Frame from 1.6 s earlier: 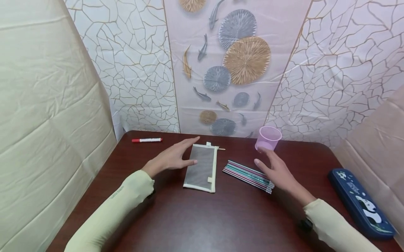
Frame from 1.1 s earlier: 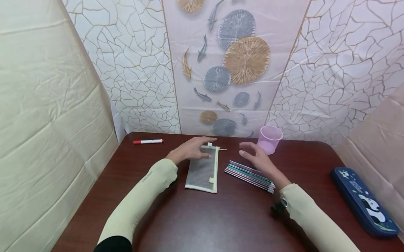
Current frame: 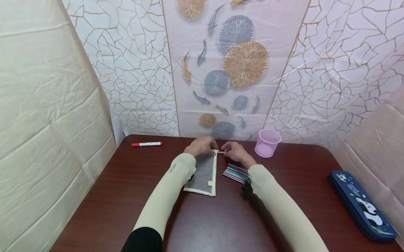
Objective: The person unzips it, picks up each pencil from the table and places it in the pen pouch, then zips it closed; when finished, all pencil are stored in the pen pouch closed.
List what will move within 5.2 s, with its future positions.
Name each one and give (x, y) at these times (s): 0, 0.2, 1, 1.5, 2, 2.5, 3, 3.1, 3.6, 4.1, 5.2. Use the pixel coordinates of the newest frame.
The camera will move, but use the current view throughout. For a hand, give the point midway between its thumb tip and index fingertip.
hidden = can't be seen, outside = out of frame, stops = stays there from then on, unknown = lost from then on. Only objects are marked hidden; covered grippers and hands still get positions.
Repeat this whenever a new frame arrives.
mesh zipper pen pouch: (203, 172) (203, 172) (203, 172) (205, 175) (207, 181) (206, 182) (205, 180) (205, 178) (202, 169) (200, 165) (210, 169)
left hand: (220, 151) (219, 152) (219, 149) (220, 145) (221, 148) (222, 149) (221, 146) (221, 145) (219, 136) (216, 131) (229, 143)
right hand: (227, 152) (227, 153) (227, 150) (227, 146) (229, 151) (230, 161) (230, 172) (230, 173) (229, 185) (228, 193) (230, 164)

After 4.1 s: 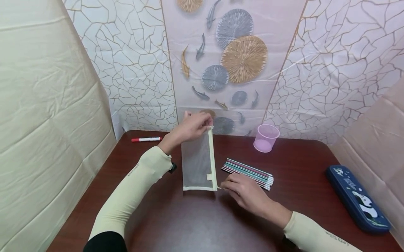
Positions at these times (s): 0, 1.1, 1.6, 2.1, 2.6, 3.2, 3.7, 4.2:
mesh zipper pen pouch: (198, 160) (208, 164) (211, 162) (217, 159) (214, 162) (211, 163) (208, 173) (204, 180)
left hand: (215, 126) (227, 138) (223, 132) (224, 158) (214, 155) (195, 154) (201, 163) (204, 166)
right hand: (226, 188) (228, 159) (227, 159) (226, 158) (227, 158) (235, 161) (227, 167) (220, 170)

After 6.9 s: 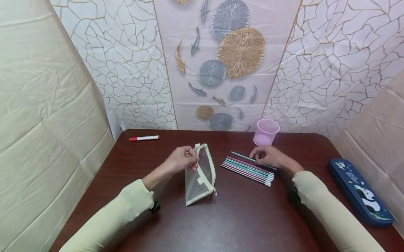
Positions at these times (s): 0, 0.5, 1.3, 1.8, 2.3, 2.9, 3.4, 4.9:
teal striped pencil: (254, 160) (254, 159) (239, 145) (222, 148) (216, 163) (212, 168) (211, 168) hidden
left hand: (201, 159) (203, 160) (203, 160) (205, 160) (207, 159) (209, 159) (211, 160) (207, 160)
right hand: (256, 160) (256, 161) (242, 146) (226, 146) (219, 161) (215, 165) (216, 165) (253, 153)

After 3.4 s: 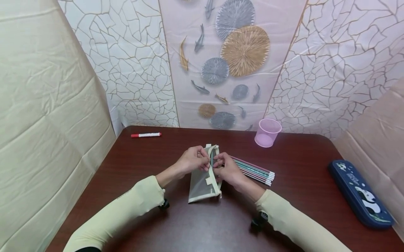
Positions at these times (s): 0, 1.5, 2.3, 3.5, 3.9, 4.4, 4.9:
pink striped pencil: (251, 165) (251, 165) (251, 165) (254, 157) (245, 144) (227, 142) (220, 154)
right hand: (217, 164) (255, 152) (253, 161) (253, 156) (246, 145) (231, 142) (222, 153)

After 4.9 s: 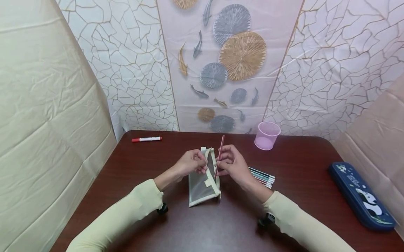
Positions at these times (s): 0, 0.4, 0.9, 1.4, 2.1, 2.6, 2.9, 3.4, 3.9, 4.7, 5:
pink striped pencil: (219, 157) (217, 163) (214, 168) (211, 168) hidden hidden hidden hidden hidden hidden hidden
right hand: (222, 156) (219, 161) (216, 166) (216, 165) (240, 154) (253, 153) (255, 158) (256, 164) (254, 165) (253, 165) (251, 162)

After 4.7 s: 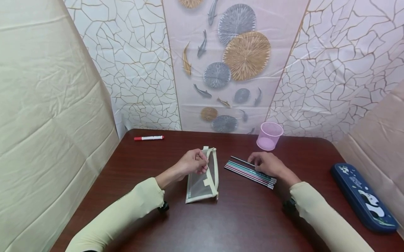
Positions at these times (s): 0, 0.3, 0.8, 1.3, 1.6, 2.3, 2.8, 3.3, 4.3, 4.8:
black striped pencil: (254, 165) (253, 163) (249, 149) (240, 149) (231, 154) (218, 165) (214, 168) (211, 168) hidden hidden
right hand: (255, 165) (253, 162) (252, 148) (243, 148) (235, 149) (222, 161) (217, 166) (217, 165) (251, 154) (255, 162)

